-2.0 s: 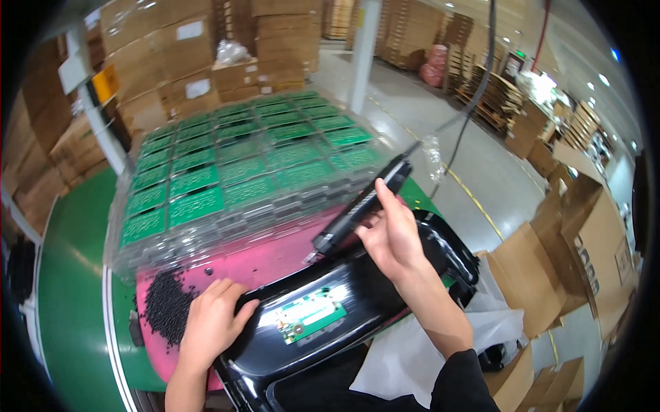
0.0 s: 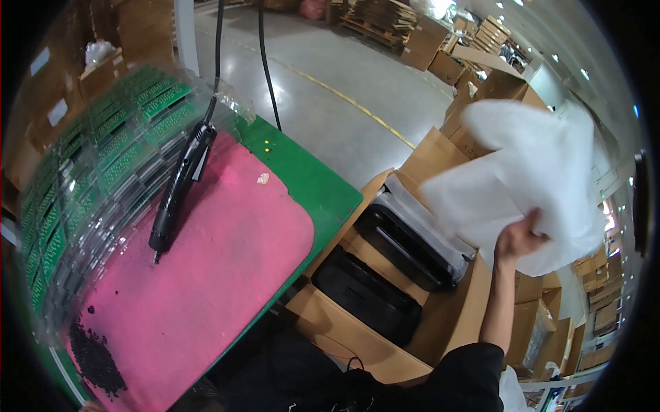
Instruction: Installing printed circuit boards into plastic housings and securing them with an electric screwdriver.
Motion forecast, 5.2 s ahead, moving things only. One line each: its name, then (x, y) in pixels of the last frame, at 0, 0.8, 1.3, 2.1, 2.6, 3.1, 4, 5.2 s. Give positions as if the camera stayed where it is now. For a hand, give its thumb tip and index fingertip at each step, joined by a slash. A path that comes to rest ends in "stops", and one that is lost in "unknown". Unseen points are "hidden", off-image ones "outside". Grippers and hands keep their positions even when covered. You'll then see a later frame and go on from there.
white foam wrapping sheet: (521, 185) outside outside outside outside outside hidden hidden
black plastic housing: (366, 296) (366, 296) (366, 296) (366, 296) (366, 296) (366, 296) (366, 294) (243, 293)
right hand: (529, 220)/(546, 206) outside (332, 391)/(332, 392) outside outside/(439, 409) (373, 397)/(375, 388) (388, 297)/(391, 294) (257, 362)/(256, 341)

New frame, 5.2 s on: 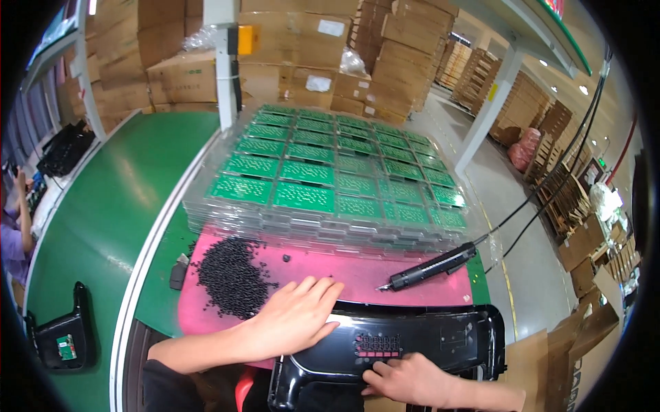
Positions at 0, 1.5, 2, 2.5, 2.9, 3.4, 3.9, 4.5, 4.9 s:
black electric screwdriver: (433, 268) (433, 268) (433, 268) (433, 268) (433, 268) (433, 268) (434, 251) (418, 292) (439, 332)
black plastic housing: (387, 345) (364, 330) stops
green printed circuit board: hidden (358, 336) (355, 329) (354, 323) stops
left hand: (337, 321)/(341, 284) (327, 351)/(346, 312) (328, 347)/(337, 312) (325, 342)/(333, 306) (324, 343)/(337, 305) (310, 301)/(315, 283) (262, 273)/(259, 267) (338, 314)/(342, 305) (343, 334)/(344, 329)
right hand: (371, 390)/(386, 378) (384, 336)/(386, 316) (381, 352)/(386, 317) (377, 344)/(384, 311) (378, 345)/(383, 312) (420, 321)/(430, 283) (462, 237)/(483, 219) (486, 278)/(452, 259) (511, 368)/(482, 336)

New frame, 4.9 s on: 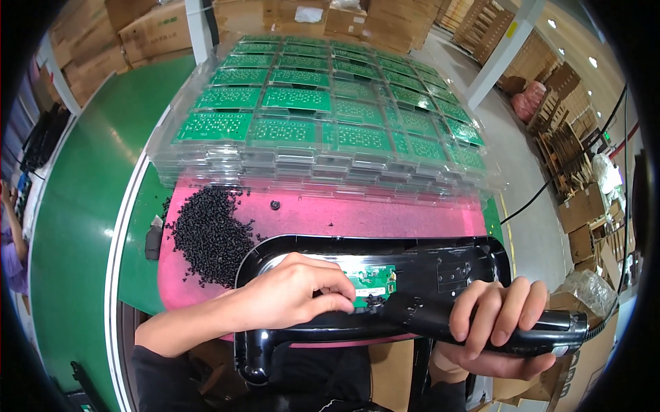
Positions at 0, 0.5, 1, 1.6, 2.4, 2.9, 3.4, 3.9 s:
black electric screwdriver: (483, 322) (462, 313) (495, 284) (467, 253) (466, 305) (427, 264) (409, 257) (404, 253)
left hand: (346, 300)/(347, 293) (340, 305)/(338, 292) (335, 293)/(340, 285) (333, 299)/(333, 291) (338, 291)/(337, 283) (333, 263)/(323, 261) (314, 276)/(318, 265) (324, 265)/(312, 265)
right hand: (550, 362)/(521, 317) (528, 360)/(491, 310) (529, 311)/(486, 268) (480, 266)/(445, 239) (537, 368)/(486, 297) (446, 291)/(403, 248) (410, 282)/(380, 244) (377, 285)/(364, 235)

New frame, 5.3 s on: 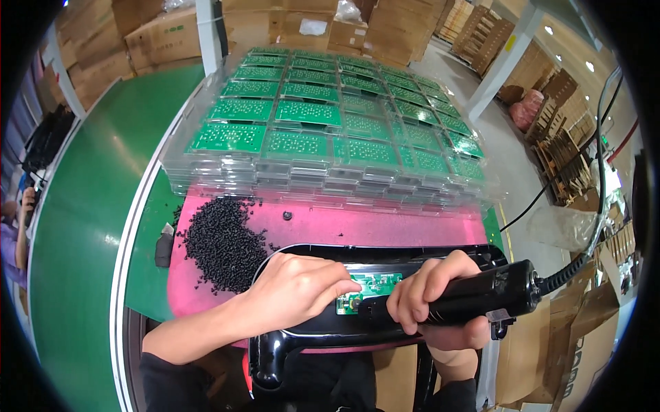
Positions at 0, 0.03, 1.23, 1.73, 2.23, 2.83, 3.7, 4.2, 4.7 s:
black electric screwdriver: (451, 299) (449, 299) (475, 313) (488, 298) (482, 292) (472, 284) (450, 214) stops
black plastic housing: (376, 297) (376, 297) (376, 297) (376, 297) (376, 297) (376, 297) (389, 295) (388, 295) (405, 302)
green printed circuit board: (369, 294) (369, 294) (369, 294) (369, 294) (369, 294) (369, 294) (369, 293) (365, 297) (380, 302)
left hand: (352, 286)/(338, 284) (351, 285)/(335, 284) (356, 308)/(357, 297) (350, 312)/(356, 292) (343, 312)/(352, 293) (347, 296)/(354, 281) (315, 258)/(321, 240) (315, 253)/(307, 244) (313, 259)/(312, 249)
right hand: (496, 324)/(438, 290) (486, 322)/(430, 289) (539, 347)/(497, 303) (516, 313)/(479, 284) (512, 301)/(476, 279) (477, 313)/(451, 275) unknown

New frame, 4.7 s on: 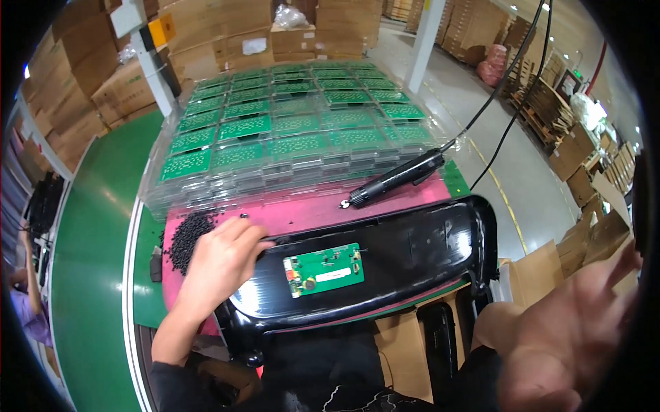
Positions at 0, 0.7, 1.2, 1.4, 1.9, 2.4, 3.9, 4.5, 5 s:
black plastic housing: (353, 268) (83, 256) (86, 263) (75, 285) stops
green printed circuit board: (324, 270) (68, 282) (87, 273) (76, 292) stops
black plastic housing: (438, 348) (438, 344) (440, 335) (427, 326) (483, 311) (397, 287) (338, 263) stops
green printed circuit board: hidden hidden hidden hidden hidden hidden (307, 240) (316, 235) (327, 275)
left hand: (268, 246)/(263, 236) (71, 297)/(74, 290) (63, 290)/(64, 285) (81, 250)/(74, 241) (258, 250)/(228, 176) (266, 230)/(256, 210) (277, 256)/(270, 214) (282, 266)/(275, 218) (296, 298)/(300, 253)

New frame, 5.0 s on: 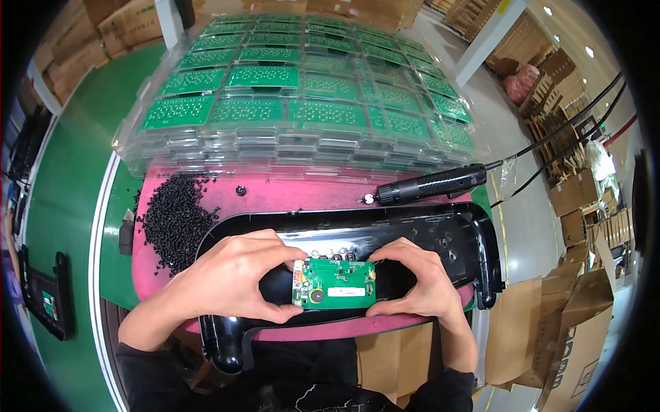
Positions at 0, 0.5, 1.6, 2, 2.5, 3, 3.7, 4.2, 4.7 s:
black electric screwdriver: (431, 184) (431, 184) (431, 184) (434, 169) (458, 192) (443, 270) (431, 292) (464, 246) (451, 227)
green printed circuit board: (334, 284) (330, 264) stops
left hand: (293, 306)/(307, 255) (289, 291)/(295, 244) (270, 233)/(267, 204) (217, 210)/(221, 198) (230, 197)/(228, 188) (295, 249)/(299, 243) (306, 276)/(304, 263) (299, 272)/(299, 261) (297, 283)/(303, 270)
right hand: (370, 305)/(375, 257) (365, 282)/(371, 243) (450, 221)/(469, 182) (482, 152)/(506, 139) (510, 170)/(475, 142) (526, 299)/(499, 249) (483, 355)/(457, 291) (474, 252)/(458, 221) (421, 226)/(427, 202)

